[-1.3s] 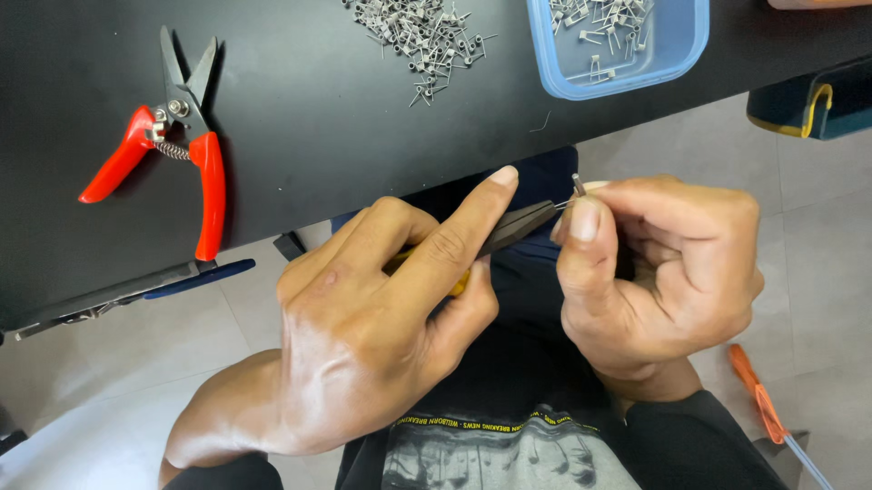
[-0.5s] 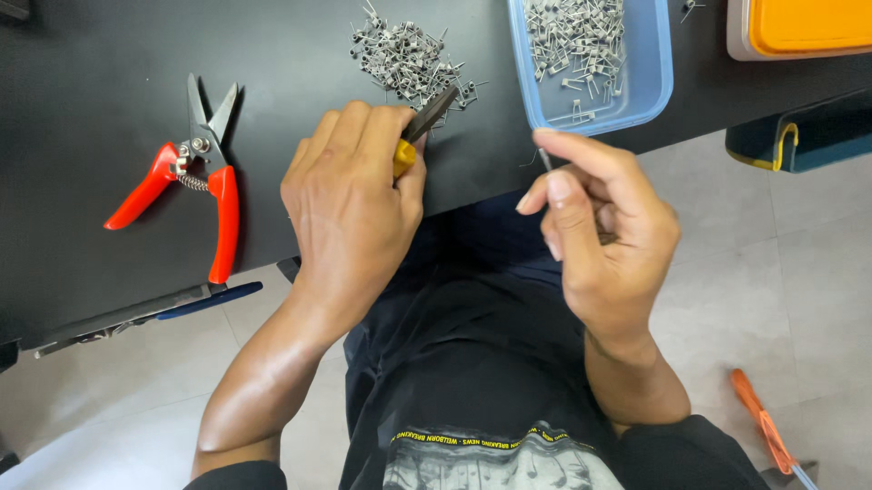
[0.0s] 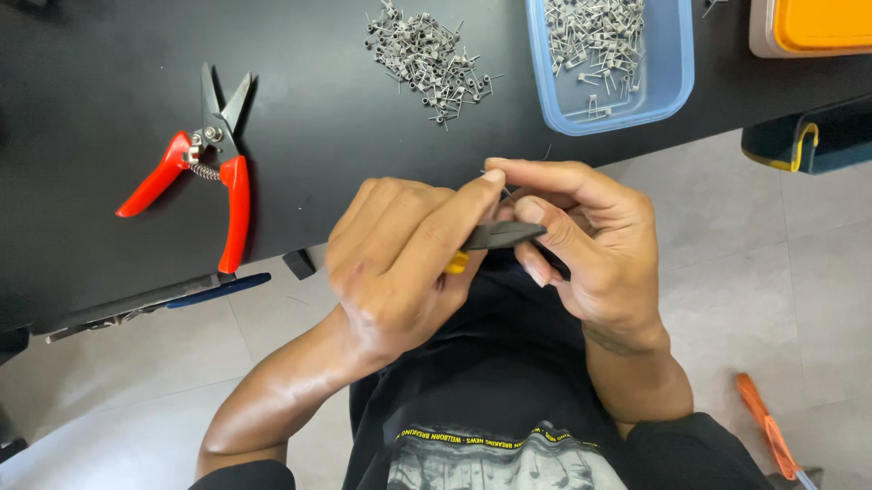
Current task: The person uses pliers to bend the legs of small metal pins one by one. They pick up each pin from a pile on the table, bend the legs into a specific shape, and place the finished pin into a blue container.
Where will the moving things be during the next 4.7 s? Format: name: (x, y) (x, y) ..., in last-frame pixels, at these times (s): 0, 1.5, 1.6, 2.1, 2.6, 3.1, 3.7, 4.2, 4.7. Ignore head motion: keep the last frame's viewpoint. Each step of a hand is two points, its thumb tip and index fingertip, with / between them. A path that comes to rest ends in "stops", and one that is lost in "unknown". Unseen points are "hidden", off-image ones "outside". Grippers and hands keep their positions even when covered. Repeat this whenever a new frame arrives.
yellow-handled pliers: (480, 238) (483, 233) (485, 237) (482, 257) (484, 248) (515, 250) (509, 255) (501, 254) (439, 123)
black-handled metal rod tool: (514, 199) (546, 201) (549, 202) (569, 250) (582, 237) (575, 246) (588, 242) (601, 214) (619, 152)
small coiled metal pin: (499, 185) (542, 196) (545, 197) (553, 217) (572, 208) (569, 220) (581, 222) (593, 223) hidden
left hand: (490, 194)/(493, 183) (473, 241)/(493, 188) (480, 246)/(498, 192) (485, 259)/(507, 213) (473, 251)/(494, 202) (487, 240)/(524, 201) (477, 238)/(518, 204) (471, 246)/(510, 205) (426, 146)/(452, 91)
right hand: (527, 201)/(502, 167) (546, 206)/(556, 187) (553, 213)/(571, 186) (574, 220)/(568, 218) (604, 221)/(584, 204) (588, 226)/(588, 218) (601, 213)/(590, 217) (616, 215)/(618, 218) (629, 156)/(621, 114)

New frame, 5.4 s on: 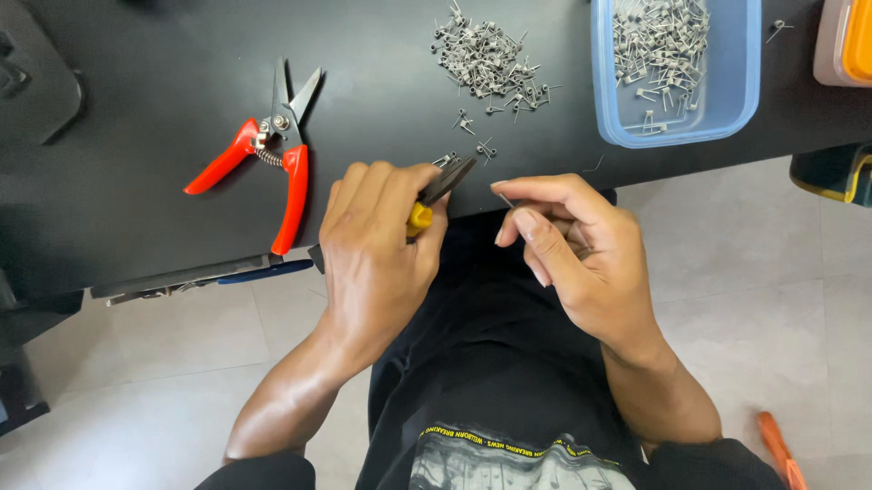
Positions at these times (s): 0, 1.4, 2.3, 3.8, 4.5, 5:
yellow-handled pliers: (431, 195) (513, 241) (523, 259) (550, 268) (441, 157) (490, 245)
black-handled metal rod tool: (515, 208) (570, 215) (601, 232) (630, 235) (611, 163) (515, 215)
small coiled metal pin: hidden (568, 210) (599, 226) (624, 244) hidden hidden
small coiled metal pin: (441, 161) (441, 161) (441, 161) (441, 161) (473, 182) (498, 199)
left hand: (434, 191)/(434, 182) (495, 245)/(524, 198) (523, 259)/(540, 213) (517, 251)/(564, 221) (445, 161)/(436, 155) (471, 209)/(483, 200)
right hand: (522, 214)/(500, 193) (579, 220)/(590, 206) (610, 245)/(609, 222) (644, 237)/(650, 241) (620, 172)/(619, 115) (523, 211)/(490, 186)

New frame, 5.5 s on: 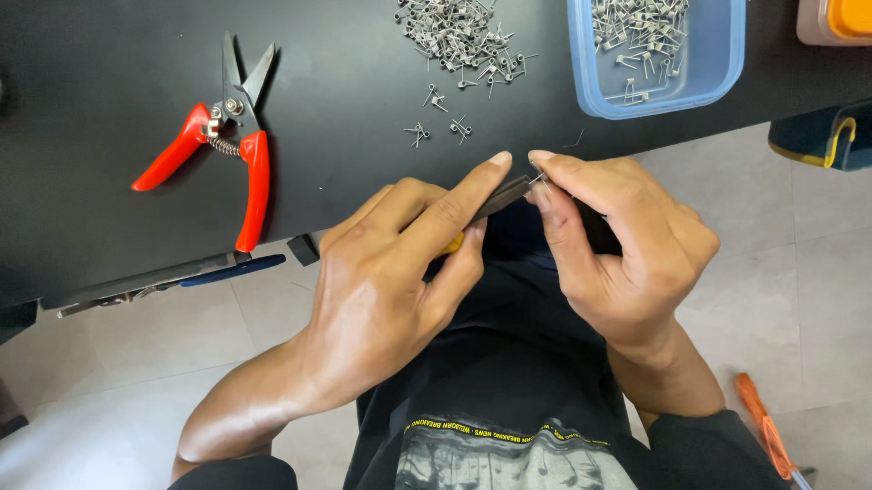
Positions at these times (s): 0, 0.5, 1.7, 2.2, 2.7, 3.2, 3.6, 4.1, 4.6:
yellow-handled pliers: (482, 211) (499, 247) (535, 251) (524, 257) (530, 248) (407, 140) (399, 128) (442, 177) (456, 187)
black-handled metal rod tool: (548, 186) (572, 204) (598, 248) (607, 251) (618, 207) (674, 118) (510, 171) (547, 222) (566, 223)
small coiled metal pin: (538, 178) (570, 201) (595, 222) (600, 222) (610, 215) hidden hidden hidden hidden
small coiled metal pin: (418, 132) (418, 132) (418, 132) (418, 132) (418, 132) (418, 132) (426, 139) (487, 193) (511, 194)
left hand: (473, 220)/(496, 164) (496, 252)/(515, 199) (502, 237)/(549, 201) (497, 244)/(540, 208) (499, 237)/(543, 195) (409, 146)/(413, 124) (414, 122)/(404, 129) (477, 182)/(474, 182) (499, 197)/(498, 185)
right hand: (547, 178)/(550, 166) (580, 209)/(597, 192) (613, 224)/(613, 220) (615, 212)/(595, 227) (632, 210)/(638, 214) (685, 119)/(715, 48) (519, 175)/(496, 146) (491, 203)/(510, 203) (521, 200)/(528, 176)

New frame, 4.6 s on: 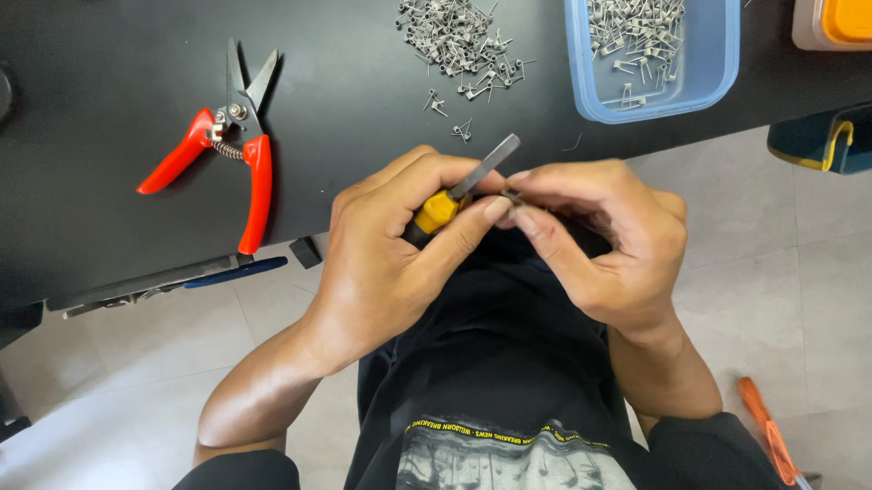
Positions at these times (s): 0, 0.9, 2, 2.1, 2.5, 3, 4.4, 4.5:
yellow-handled pliers: (456, 192) (516, 221) (508, 245) (524, 248) (541, 249) (530, 246) (443, 166) (440, 178)
black-handled metal rod tool: (565, 227) (574, 193) (611, 228) (603, 234) (608, 249) (614, 241) (509, 185) (511, 195)
small coiled metal pin: (511, 199) (573, 188) (608, 196) (601, 207) (603, 220) (611, 214) hidden hidden
small coiled metal pin: (458, 129) (458, 129) (458, 129) (458, 129) (458, 129) (458, 129) (501, 176) (504, 185)
left hand: (499, 202)/(498, 190) (496, 225)/(527, 170) (492, 243)/(523, 198) (501, 244)/(540, 201) (505, 238)/(558, 202) (493, 230)/(548, 196) (490, 177)/(490, 174) (494, 187)/(493, 187)
right hand: (521, 205)/(528, 181) (582, 193)/(590, 181) (633, 218)/(620, 199) (622, 223)/(620, 209) (619, 222)/(611, 219) (626, 202)/(612, 211) (524, 188)/(521, 188) (524, 197)/(527, 193)

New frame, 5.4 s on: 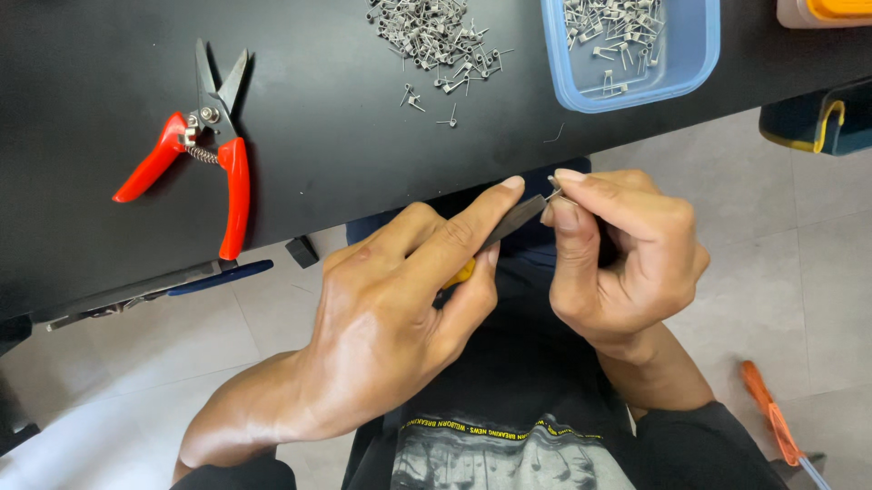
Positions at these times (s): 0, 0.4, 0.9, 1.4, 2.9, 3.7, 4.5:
yellow-handled pliers: (490, 238) (489, 253) (503, 249) (516, 256) (467, 166) (506, 214) (513, 264)
black-handled metal rod tool: (560, 195) (588, 254) (589, 233) (599, 246) (552, 208) (571, 184) (656, 206)
small coiled metal pin: (556, 193) (571, 225) (583, 204) (589, 218) hidden hidden hidden
small coiled metal pin: (451, 121) (451, 121) (451, 121) (451, 121) hidden (569, 179) (664, 201)
left hand: (483, 244)/(506, 188) (481, 245)/(518, 204) (479, 239)/(517, 195) (500, 248)/(538, 205) (483, 137)/(499, 143) (500, 218)/(529, 162) (491, 257)/(533, 213)
right hand: (566, 203)/(580, 183) (585, 220)/(576, 223) (608, 220)/(604, 204) (607, 212)/(591, 223) (547, 170)/(516, 137) (580, 187)/(586, 171) (657, 213)/(672, 194)

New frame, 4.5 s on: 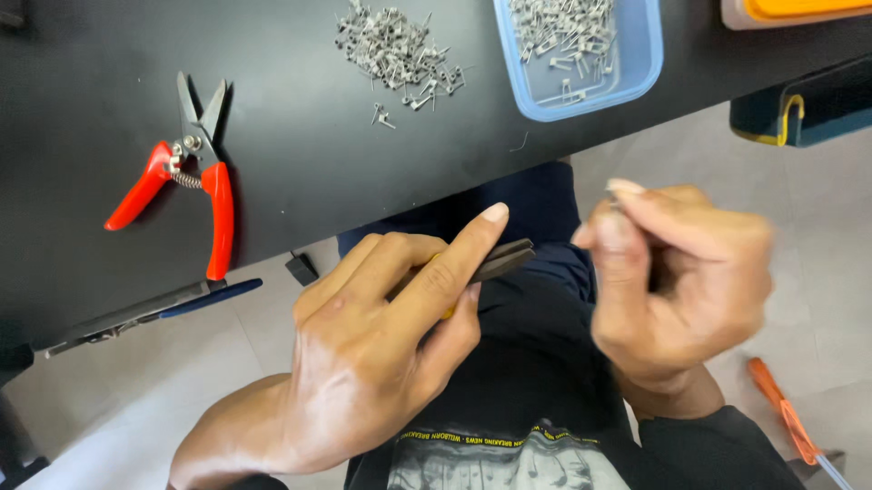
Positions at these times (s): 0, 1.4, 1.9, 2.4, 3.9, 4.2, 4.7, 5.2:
red-handled snips: (188, 165) (188, 165) (188, 165) (188, 165) (210, 165) (376, 249) (601, 288) (617, 282)
yellow-handled pliers: (477, 269) (467, 265) (505, 256) (510, 271) (169, 217) (369, 293) (523, 281) (532, 283)
black-handled metal rod tool: (614, 207) (574, 261) (573, 248) (591, 262) (671, 232) (668, 241) (684, 230) (729, 204)
small coiled metal pin: (612, 203) (553, 227) (565, 220) (579, 234) (724, 186) (731, 202) (722, 213) hidden
left hand: (459, 264)/(490, 220) (463, 262)/(496, 214) (481, 247)/(514, 206) (491, 258)/(532, 220) (233, 217)/(177, 194) (293, 291)/(413, 228) (605, 338)/(587, 246) (621, 338)/(604, 236)
right hand: (615, 214)/(629, 195) (578, 226)/(563, 225) (593, 228)/(585, 212) (601, 226)/(587, 234) (735, 205)/(704, 215) (741, 217)/(703, 219) (726, 229)/(689, 229) (718, 229)/(688, 233)

